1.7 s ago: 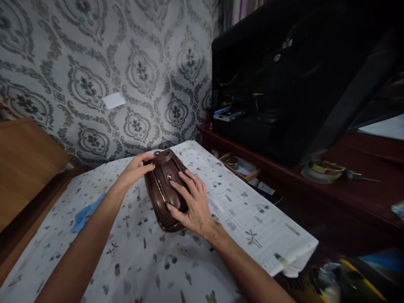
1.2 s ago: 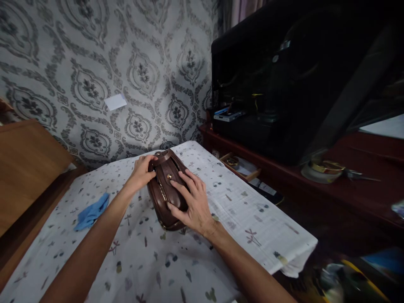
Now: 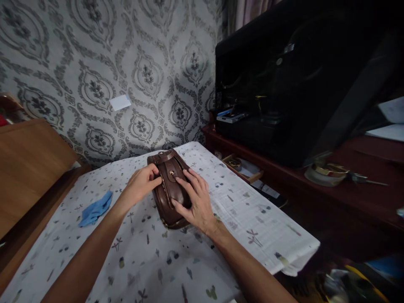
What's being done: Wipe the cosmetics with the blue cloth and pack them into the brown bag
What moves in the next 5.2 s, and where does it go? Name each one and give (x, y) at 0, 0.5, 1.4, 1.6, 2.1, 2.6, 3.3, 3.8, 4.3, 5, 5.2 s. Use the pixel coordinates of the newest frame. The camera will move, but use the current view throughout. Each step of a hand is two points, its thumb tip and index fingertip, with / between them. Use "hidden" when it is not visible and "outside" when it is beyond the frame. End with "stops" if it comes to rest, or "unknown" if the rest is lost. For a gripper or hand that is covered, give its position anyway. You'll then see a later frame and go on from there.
brown leather bag: (172, 187) (172, 188) (168, 191) stops
left hand: (160, 179)/(158, 177) (161, 178)/(160, 181) (153, 158)/(154, 163) (154, 159)/(153, 166) (171, 159)/(173, 151) (168, 151)/(171, 152) (156, 161)/(156, 166) (151, 162)/(154, 166) (156, 164)/(159, 165) (170, 163)/(173, 162) (173, 166)/(176, 164)

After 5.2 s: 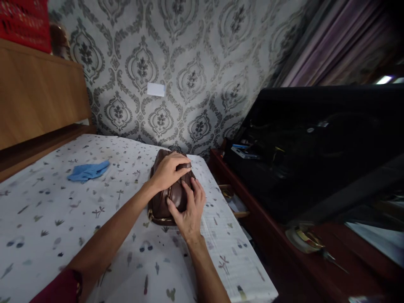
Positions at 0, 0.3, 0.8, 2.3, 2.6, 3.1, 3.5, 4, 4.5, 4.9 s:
left hand: (188, 167)/(192, 166) (186, 170)/(188, 170) (178, 197)/(183, 190) (179, 205)/(185, 198) (178, 204)/(184, 198) (178, 205)/(184, 199) (177, 207)/(182, 199) (165, 202)/(173, 196) (165, 203)/(174, 201) (166, 197)/(174, 192)
right hand: (169, 197)/(181, 183) (169, 197)/(181, 182) (188, 192)/(190, 179) (194, 173)/(191, 171) (182, 170)/(177, 164) (177, 168)/(176, 175) (177, 174)/(176, 169) (180, 179)/(189, 168) (177, 194)/(191, 178) (176, 195)/(195, 179)

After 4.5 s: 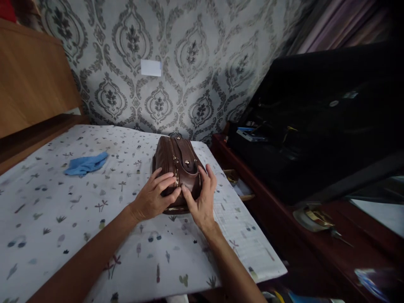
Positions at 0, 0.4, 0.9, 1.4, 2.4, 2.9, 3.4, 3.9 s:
brown leather bag: (177, 173) (178, 172) (182, 176) stops
left hand: (171, 194)/(182, 191) (173, 188)/(181, 182) (175, 155)/(177, 159) (178, 157)/(175, 168) (201, 152)/(196, 159) (210, 163)/(202, 171) (201, 166)/(200, 169) (199, 162)/(197, 165)
right hand: (184, 184)/(198, 166) (183, 184)/(203, 167) (186, 188)/(206, 168) (186, 186)/(207, 168) (189, 185)/(202, 166) (190, 187)/(202, 165) (193, 194)/(202, 164) (190, 194)/(201, 164)

